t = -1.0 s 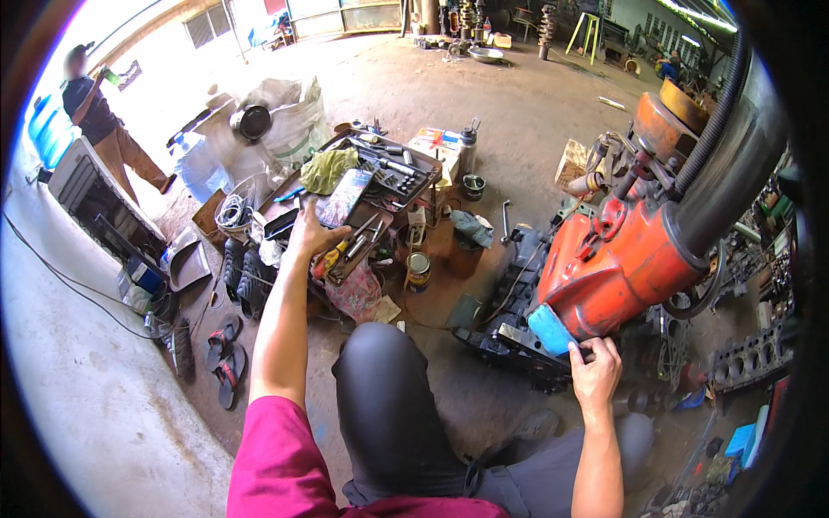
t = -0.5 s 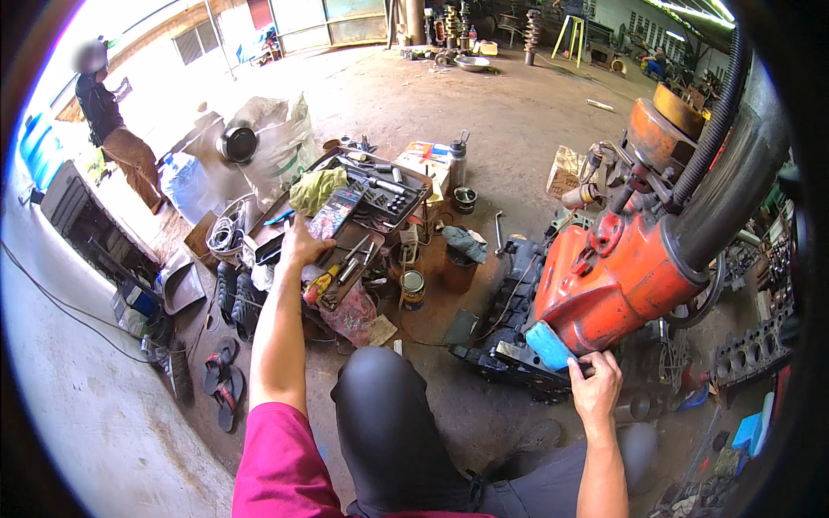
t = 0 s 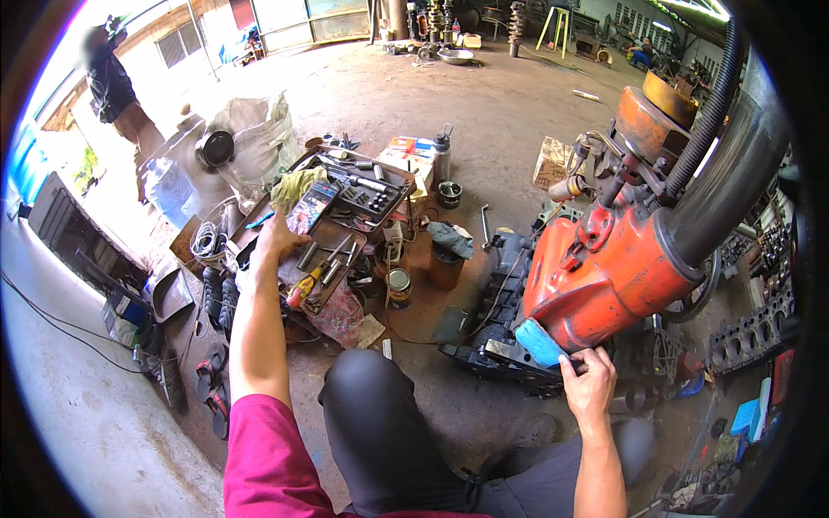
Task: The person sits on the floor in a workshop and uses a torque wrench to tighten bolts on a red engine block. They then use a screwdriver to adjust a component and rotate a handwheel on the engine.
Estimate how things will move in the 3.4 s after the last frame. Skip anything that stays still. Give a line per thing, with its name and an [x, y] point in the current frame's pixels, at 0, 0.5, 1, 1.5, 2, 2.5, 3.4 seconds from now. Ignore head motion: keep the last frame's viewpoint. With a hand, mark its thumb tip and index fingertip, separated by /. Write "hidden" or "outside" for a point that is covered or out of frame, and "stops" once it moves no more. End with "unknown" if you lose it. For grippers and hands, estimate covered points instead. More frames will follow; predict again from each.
small metal cylindrical socket: [307, 255] [307, 255] [334, 244] [378, 227] [517, 341] [518, 344] hidden
left hand: [308, 241]/[281, 205] [317, 239]/[288, 213] [321, 261]/[306, 251] [399, 253]/[386, 236] [529, 354]/[520, 337] [524, 355]/[518, 340] [384, 431]/[373, 381]
right hand: [564, 361]/[575, 362] [567, 360]/[578, 361] [570, 360]/[580, 360] [560, 357]/[572, 357] [561, 353]/[580, 361] [558, 352]/[574, 362] [591, 439]/[616, 411]

